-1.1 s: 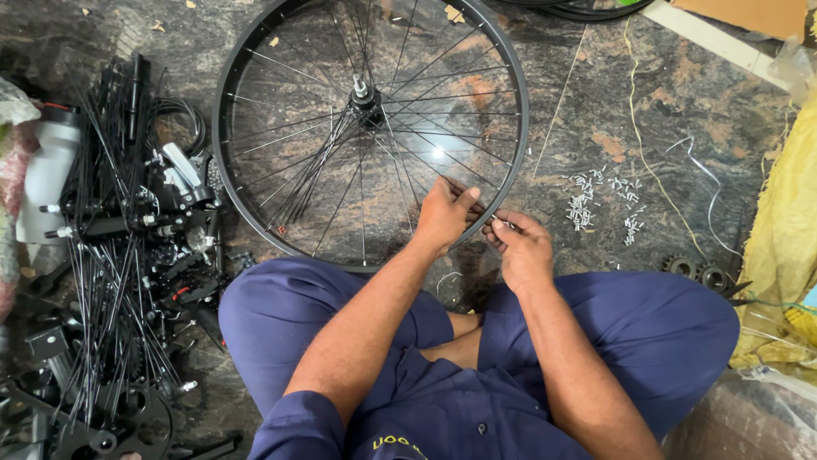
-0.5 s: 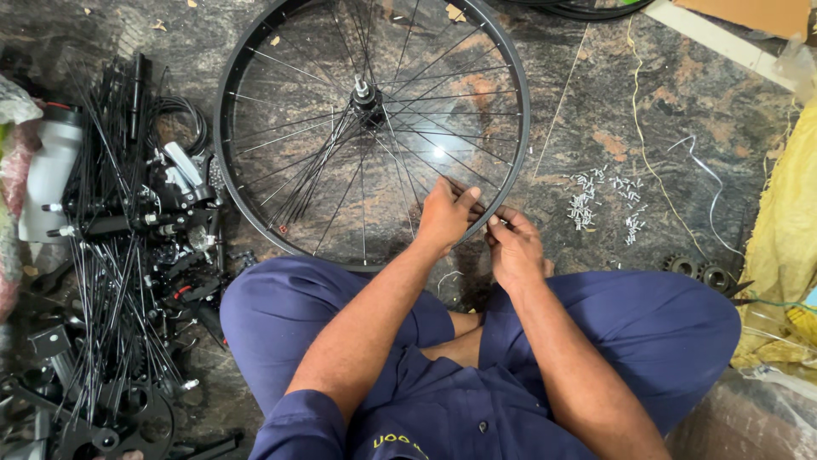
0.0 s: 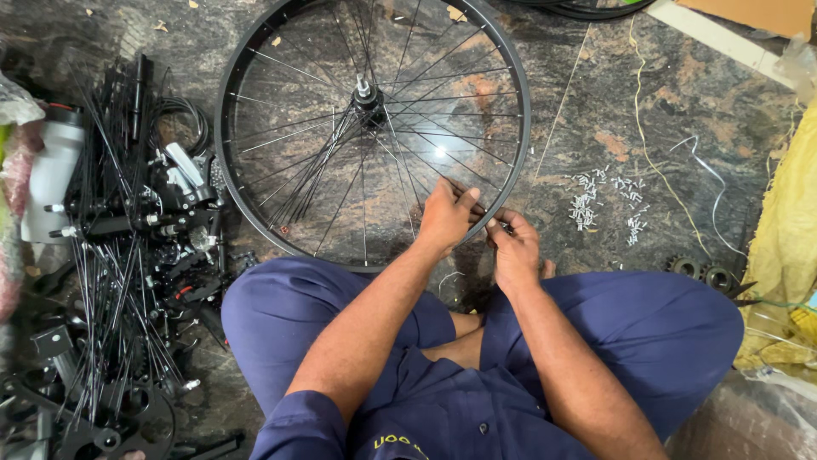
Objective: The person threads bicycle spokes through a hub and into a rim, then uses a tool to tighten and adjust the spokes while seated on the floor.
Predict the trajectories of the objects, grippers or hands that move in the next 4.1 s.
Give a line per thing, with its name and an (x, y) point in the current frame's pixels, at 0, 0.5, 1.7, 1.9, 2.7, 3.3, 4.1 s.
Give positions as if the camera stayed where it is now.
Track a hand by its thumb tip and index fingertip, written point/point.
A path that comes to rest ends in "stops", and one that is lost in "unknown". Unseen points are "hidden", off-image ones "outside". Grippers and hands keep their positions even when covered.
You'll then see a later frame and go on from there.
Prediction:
black spoked bicycle wheel: (371, 115) (381, 121) (388, 119) (388, 118) (388, 111) (391, 113) (395, 115)
left hand: (475, 190)/(466, 194) (484, 208)/(477, 197) (497, 207)/(503, 189) (495, 204)/(502, 189) stops

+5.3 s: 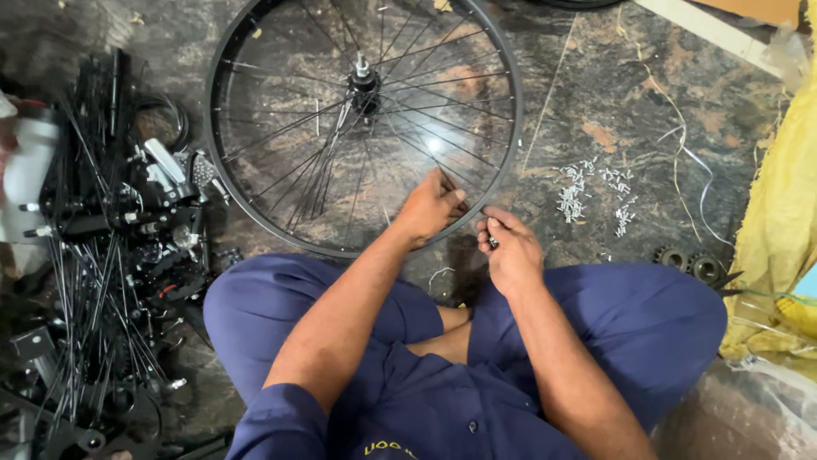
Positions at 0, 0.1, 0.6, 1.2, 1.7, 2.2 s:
right hand: (492, 223)/(486, 214) (490, 223)/(488, 214) (489, 223)/(488, 218) (480, 228)/(483, 221) stops

